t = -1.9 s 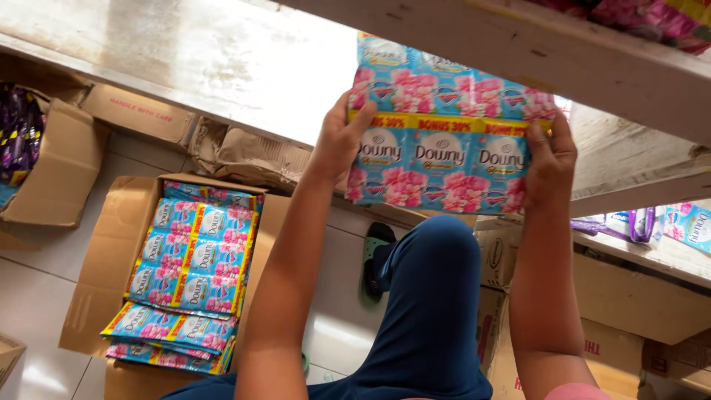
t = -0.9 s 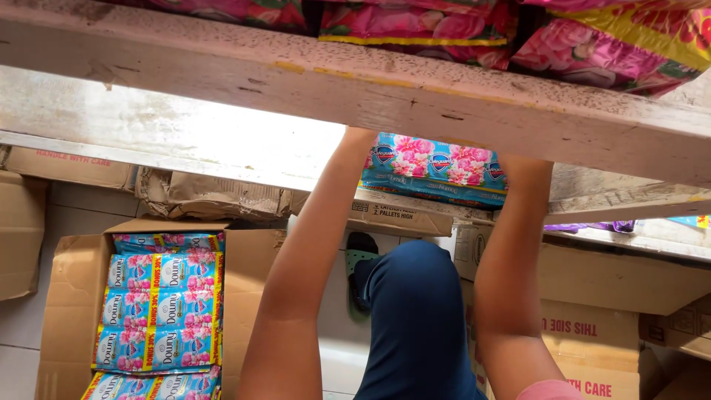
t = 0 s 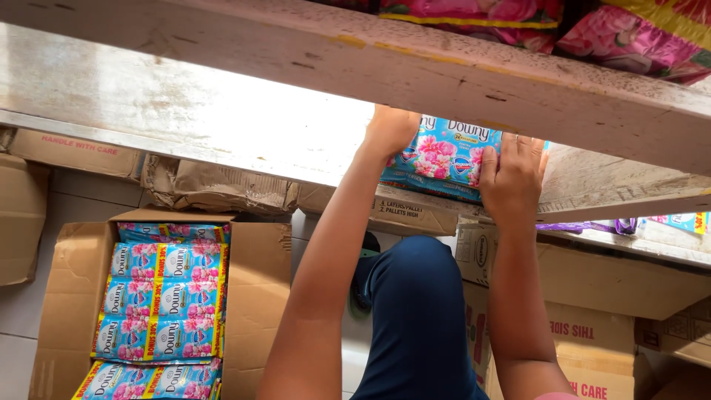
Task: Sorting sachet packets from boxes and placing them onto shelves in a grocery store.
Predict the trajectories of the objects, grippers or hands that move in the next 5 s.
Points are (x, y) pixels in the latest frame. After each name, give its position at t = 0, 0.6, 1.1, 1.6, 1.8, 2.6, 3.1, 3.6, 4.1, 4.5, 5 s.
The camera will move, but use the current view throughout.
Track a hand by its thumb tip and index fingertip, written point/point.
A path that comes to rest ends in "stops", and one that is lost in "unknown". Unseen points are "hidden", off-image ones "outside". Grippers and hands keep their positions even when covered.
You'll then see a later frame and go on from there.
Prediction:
wide bundle of blue Downy sachets: (453, 144) (426, 106) stops
wide bundle of blue Downy sachets: (158, 302) (158, 302) (158, 302) (152, 301) (147, 307) (136, 305) (136, 309) (131, 304) (151, 309) stops
left hand: (413, 106)/(414, 94) (268, 222)/(269, 205) (169, 336)/(164, 337) (172, 344)/(176, 348) (174, 340)/(178, 347) (162, 345)/(163, 352) (154, 342)/(159, 338) (137, 332)/(132, 332) (155, 336)/(151, 354) (115, 350)/(126, 345) (118, 341)/(112, 340)
right hand: (487, 150)/(507, 128) (321, 202)/(320, 176) (193, 271)/(190, 263) (197, 258)/(213, 239) (192, 264)/(200, 235) (175, 260)/(204, 249) (167, 261)/(187, 251) (169, 255)/(187, 247) (170, 263)/(181, 245) (154, 265)/(165, 241) (165, 265)/(163, 252)

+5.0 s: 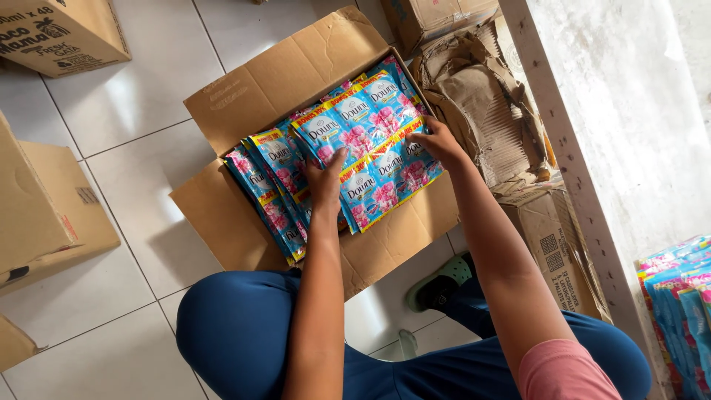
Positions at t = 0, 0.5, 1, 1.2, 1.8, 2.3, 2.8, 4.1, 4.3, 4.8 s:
wide bundle of blue Downy sachets: (370, 150) (396, 140) (390, 155) (385, 163) (374, 165) (396, 163) (389, 184) (477, 261) (496, 274) (627, 346)
left hand: (343, 150)/(329, 138) (385, 183)/(385, 169) (365, 180)/(353, 172) (356, 181)/(345, 173) (350, 183)/(335, 169) (366, 186)/(359, 169) (358, 183)/(353, 168) (413, 218)/(422, 209) (434, 229)/(444, 218) (610, 283)/(613, 263)
right hand: (408, 137)/(410, 123) (424, 144)/(417, 120) (424, 145)/(419, 127) (422, 150)/(416, 128) (417, 157)/(414, 136) (433, 163)/(434, 142) (442, 177)/(424, 159) (552, 269)/(537, 242) (574, 289)/(562, 261) outside/(689, 339)

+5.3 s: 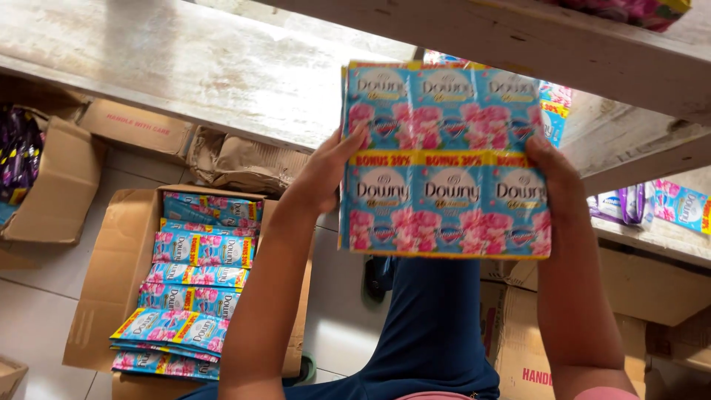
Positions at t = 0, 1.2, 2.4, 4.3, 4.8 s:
wide bundle of blue Downy sachets: (447, 159) (485, 123) (493, 132) (460, 128) (460, 128)
open cardboard box of blue sachets: (189, 287) (189, 287) (189, 287) (194, 277) (186, 270)
pale green plastic stool: hidden hidden hidden (331, 359) (344, 351)
left hand: (361, 126)/(376, 127) (450, 49)/(449, 44) (423, 80)/(429, 73) (139, 368)/(153, 368) (103, 348)/(118, 345)
right hand: (532, 141)/(509, 123) (567, 82)/(579, 63) (552, 70)/(565, 56) (311, 398)/(317, 390) unknown

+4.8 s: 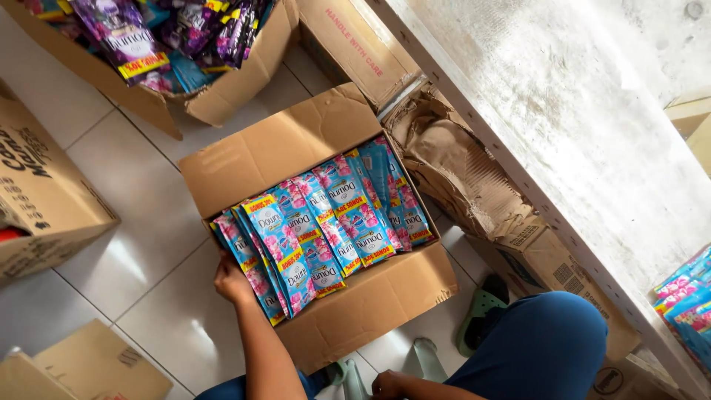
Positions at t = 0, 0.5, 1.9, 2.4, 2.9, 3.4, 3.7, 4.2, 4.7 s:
narrow stack of blue Downy sachet strips: (281, 253) (281, 253) (273, 215) (278, 228) (297, 259) (319, 264) (393, 258) (596, 271) (691, 262)
left hand: (221, 252)/(228, 252) (213, 236)/(218, 237) (288, 251)/(261, 257) (273, 241)/(248, 234) (287, 271)/(279, 258) (313, 298)/(299, 268) (391, 319)/(378, 271) (620, 334)/(624, 278) outside

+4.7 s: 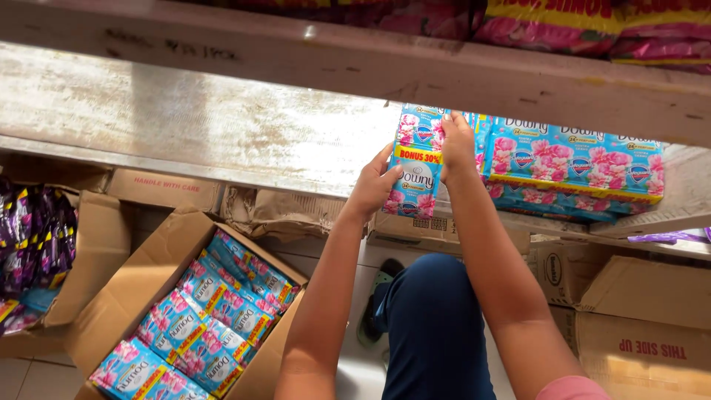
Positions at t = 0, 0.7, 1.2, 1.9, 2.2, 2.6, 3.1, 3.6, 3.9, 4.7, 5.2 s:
narrow stack of blue Downy sachet strips: (419, 159) (430, 165) (429, 161) (433, 162) (440, 168) (438, 172) (436, 152) (434, 173) stops
folded strip of blue Downy sachets: (239, 270) (239, 270) (239, 270) (239, 270) (239, 270) (239, 270) (239, 270) (239, 270) (239, 270) (224, 291) (223, 295)
left hand: (402, 168)/(399, 142) (417, 145)/(416, 134) (422, 149)/(413, 129) (423, 155)/(419, 137) (419, 142)/(420, 132) (419, 148)/(423, 149) (411, 177)/(409, 164) (365, 207)/(359, 189) (255, 293)/(250, 283) (231, 332)/(241, 320) (224, 333)/(236, 319)
right hand: (446, 116)/(442, 108) (440, 112)/(447, 101) (441, 124)/(441, 119) (440, 143)/(449, 123) (440, 206)/(442, 182) (430, 219)/(430, 199) (419, 227)/(418, 203) (396, 246)/(389, 227) (290, 299)/(280, 282) (236, 334)/(228, 307) (234, 332)/(231, 302)

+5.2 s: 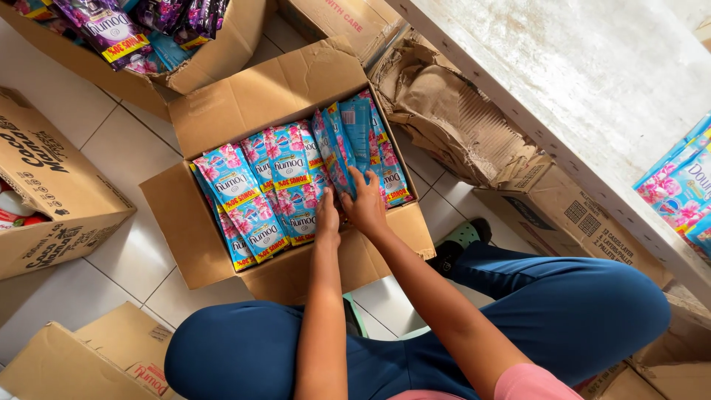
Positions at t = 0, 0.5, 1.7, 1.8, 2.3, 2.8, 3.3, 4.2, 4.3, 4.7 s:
folded strip of blue Downy sachets: (339, 152) (331, 163) (345, 155) (347, 153) (352, 160) (348, 160) (353, 164) (350, 170) (352, 168) (355, 174)
left hand: (325, 188)/(335, 182) (311, 180)/(317, 178) (329, 192)/(337, 185) (329, 190)/(341, 185) (344, 186)/(351, 184) (347, 190)/(356, 189) (347, 186)/(354, 185) (345, 189)/(351, 182) (347, 190)/(353, 183) (355, 191)/(364, 186)
right hand: (343, 194)/(356, 165) (337, 184)/(339, 162) (343, 201)/(358, 180) (344, 200)/(360, 178) (361, 203)/(391, 171) (357, 195)/(382, 185) (365, 195)/(379, 180) (371, 189)/(381, 171) (370, 187)/(380, 171) (381, 176)/(384, 164)

